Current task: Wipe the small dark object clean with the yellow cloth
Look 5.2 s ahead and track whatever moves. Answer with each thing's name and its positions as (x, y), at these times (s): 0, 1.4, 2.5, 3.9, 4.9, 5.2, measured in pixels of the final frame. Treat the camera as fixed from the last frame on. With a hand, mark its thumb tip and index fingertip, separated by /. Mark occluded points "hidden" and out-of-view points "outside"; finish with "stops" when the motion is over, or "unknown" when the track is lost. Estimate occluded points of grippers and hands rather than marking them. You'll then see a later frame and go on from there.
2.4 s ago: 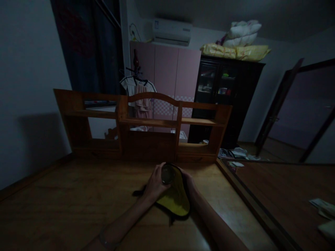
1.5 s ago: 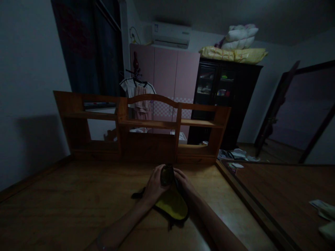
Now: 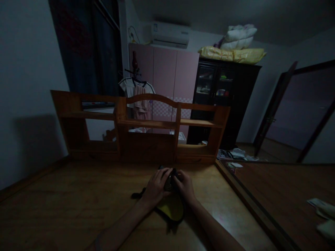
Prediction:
small dark glass object: (168, 181) (168, 181) (169, 184) (165, 178) stops
left hand: (170, 189)/(173, 170) (170, 190)/(170, 169) (170, 193)/(175, 173) (170, 183)/(165, 165) (169, 181)/(162, 163) (168, 182)/(165, 165)

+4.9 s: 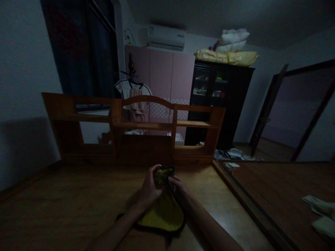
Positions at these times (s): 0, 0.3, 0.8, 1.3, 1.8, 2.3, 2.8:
left hand: (166, 183)/(159, 166) (165, 184)/(161, 168) (163, 183)/(163, 167) (164, 181)/(158, 166) (163, 181)/(156, 166) (162, 181)/(160, 166) (160, 185)/(166, 169)

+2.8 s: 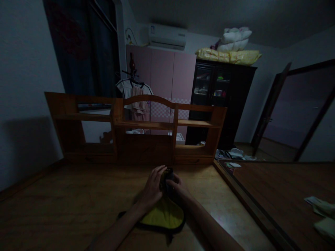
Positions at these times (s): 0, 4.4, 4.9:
left hand: (161, 184)/(167, 168) (171, 190)/(167, 168) (170, 191)/(169, 169)

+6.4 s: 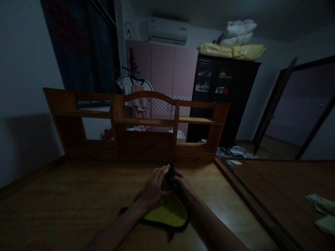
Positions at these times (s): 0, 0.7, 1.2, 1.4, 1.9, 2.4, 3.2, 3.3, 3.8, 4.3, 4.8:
small dark glass object: (167, 180) (168, 180) (167, 180) (167, 181) (167, 181) (168, 182) (168, 184) stops
left hand: (173, 190)/(170, 166) (173, 188)/(171, 167) (172, 187)/(170, 167) (172, 188)/(170, 167) (172, 188)/(169, 167) (170, 189)/(172, 168) (170, 191)/(172, 170) (170, 191)/(172, 171) (169, 190)/(171, 171) (170, 191)/(171, 171) (169, 195)/(174, 174)
right hand: (173, 179)/(170, 172) (173, 181)/(178, 160) (174, 172)/(170, 165) (176, 168)/(169, 166) (171, 174)/(170, 168) (173, 177)/(174, 165) (172, 177)/(170, 170) (171, 177)/(170, 169) (172, 175)/(169, 169) (171, 176)/(168, 171) (172, 178)/(168, 173)

